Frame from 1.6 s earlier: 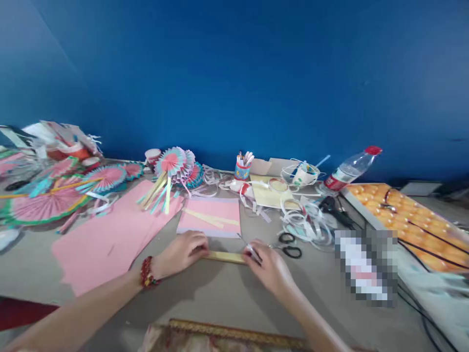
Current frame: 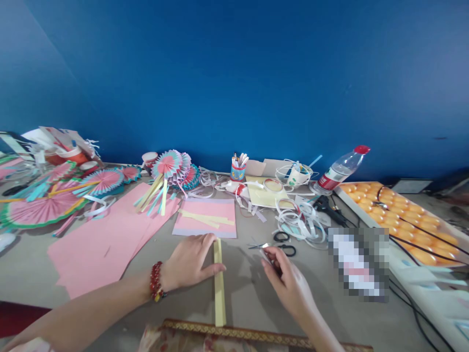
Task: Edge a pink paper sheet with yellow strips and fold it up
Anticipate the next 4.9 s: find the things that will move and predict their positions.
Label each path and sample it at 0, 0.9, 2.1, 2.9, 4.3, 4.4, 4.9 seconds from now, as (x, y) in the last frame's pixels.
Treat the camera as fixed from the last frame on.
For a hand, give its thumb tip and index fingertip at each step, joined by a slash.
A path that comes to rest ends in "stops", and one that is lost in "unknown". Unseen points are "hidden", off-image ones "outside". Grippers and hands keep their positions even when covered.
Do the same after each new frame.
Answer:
folded yellow paper strip: (219, 282) (214, 254) (209, 250) stops
craft knife: (271, 260) (258, 262) (250, 264) (248, 263) stops
left hand: (222, 264)/(218, 244) (223, 263)/(223, 255) (222, 299)/(237, 256) (222, 301)/(235, 255) unknown
right hand: (265, 260)/(265, 254) (264, 266)/(257, 261) (257, 266)/(248, 262) (254, 267)/(245, 262) stops

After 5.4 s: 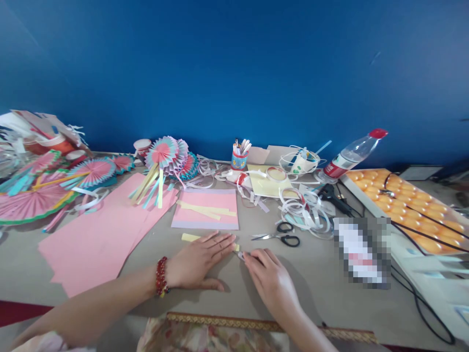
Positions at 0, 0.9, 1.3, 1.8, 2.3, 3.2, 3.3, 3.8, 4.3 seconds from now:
folded yellow paper strip: (210, 242) (210, 242) (209, 242) (211, 242) (214, 243) (228, 243) (229, 242) (221, 244) (224, 242)
craft knife: (245, 258) (239, 256) (237, 257) (231, 255) (228, 254) (234, 253) (236, 252) (232, 254) (223, 254)
right hand: (252, 260)/(243, 257) (245, 258)/(236, 253) (243, 260)/(235, 256) (235, 258)/(230, 258) (233, 259)/(228, 257) (239, 255)/(234, 257) (242, 255)/(238, 259) (238, 258)/(233, 258) (230, 257)/(227, 261)

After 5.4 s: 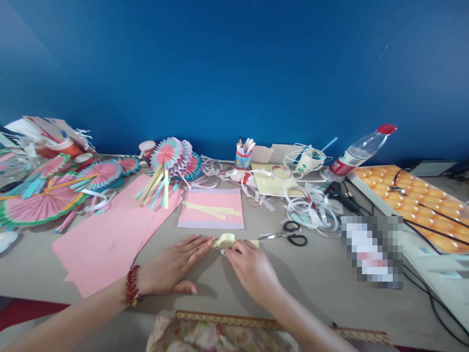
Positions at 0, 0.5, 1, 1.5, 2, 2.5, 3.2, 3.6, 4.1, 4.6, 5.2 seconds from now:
craft knife: (226, 253) (228, 255) (226, 253) (224, 254) (221, 253) (221, 254) (220, 254) (220, 254) (218, 256) (216, 273) (274, 240)
left hand: (198, 297)/(214, 244) (191, 279)/(206, 242) (192, 266)/(204, 234) (193, 266)/(205, 231) (193, 263)/(205, 229) (194, 262)/(205, 227) (195, 259)/(205, 224) (194, 259)/(205, 225) (195, 258)/(205, 225) (197, 256)/(208, 228) (209, 243)/(208, 242)
right hand: (232, 256)/(229, 259) (234, 256)/(229, 260) (233, 257)/(227, 257) (231, 258)/(225, 257) (228, 256)/(221, 257) (227, 256)/(222, 256) (227, 257)/(223, 259) (227, 257)/(222, 258) (224, 258)/(220, 260) (224, 272)/(218, 275) (279, 244)/(274, 240)

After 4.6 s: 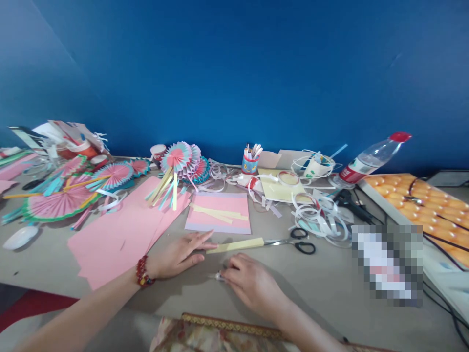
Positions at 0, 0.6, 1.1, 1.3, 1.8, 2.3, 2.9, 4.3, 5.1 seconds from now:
folded yellow paper strip: (235, 245) (233, 246) (235, 251) (235, 251) (240, 269) (208, 239) (216, 280) (223, 261) (216, 255)
craft knife: (222, 278) (282, 247) (290, 251) (287, 251) (287, 252) (284, 252) (286, 253) (266, 276) (260, 266)
thin yellow paper strip: (236, 244) (234, 245) (222, 233) (218, 228) (211, 228) (221, 222) (233, 236) stops
left hand: (204, 259)/(215, 232) (215, 247)/(215, 246) (212, 228)/(210, 237) (207, 215)/(207, 207) (228, 254)/(229, 258) (208, 222)/(225, 226) (225, 291)/(235, 283) (230, 263)/(243, 261) (232, 280)/(244, 270)
right hand: (230, 277)/(224, 279) (286, 252)/(281, 247) (287, 254)/(282, 250) (287, 254)/(282, 251) (287, 253)/(281, 250) (287, 254)/(280, 250) (286, 254)/(280, 249) (281, 282)/(266, 277) (273, 270)/(262, 268)

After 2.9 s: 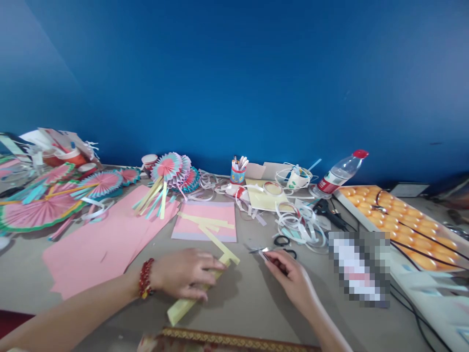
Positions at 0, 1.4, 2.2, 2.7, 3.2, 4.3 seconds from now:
folded yellow paper strip: (199, 287) (207, 269) (201, 263) stops
craft knife: (268, 259) (249, 283) (244, 274) (244, 271) (243, 271) (236, 272)
left hand: (207, 299)/(218, 291) (214, 271)/(227, 268) (216, 288)/(228, 277) (217, 321)/(229, 266) stops
right hand: (268, 260)/(263, 255) (263, 288)/(249, 284) (256, 277)/(246, 276) (252, 272)/(244, 271) (254, 276)/(240, 271) (243, 279)/(234, 274)

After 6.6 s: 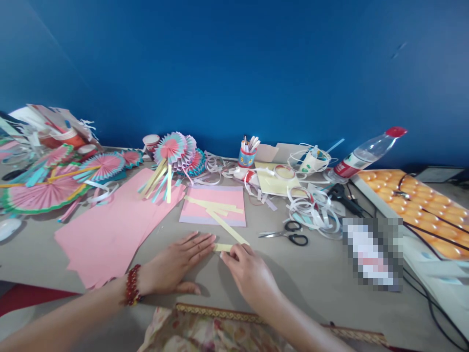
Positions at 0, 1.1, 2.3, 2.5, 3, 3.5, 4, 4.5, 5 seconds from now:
folded yellow paper strip: (215, 247) (247, 255) stops
craft knife: (224, 255) (255, 263) (240, 261) (240, 262) (240, 262) (234, 263) stops
left hand: (201, 296)/(218, 248) (238, 304)/(249, 253) (223, 308)/(237, 252) (220, 293)/(233, 247) (214, 275)/(227, 238) (215, 275)/(228, 236) (216, 273)/(227, 234) (214, 269)/(226, 233) (214, 267)/(226, 233)
right hand: (232, 262)/(222, 258) (267, 268)/(255, 266) (250, 270)/(240, 265) (251, 270)/(240, 265) (252, 268)/(240, 264) (246, 269)/(234, 263) stops

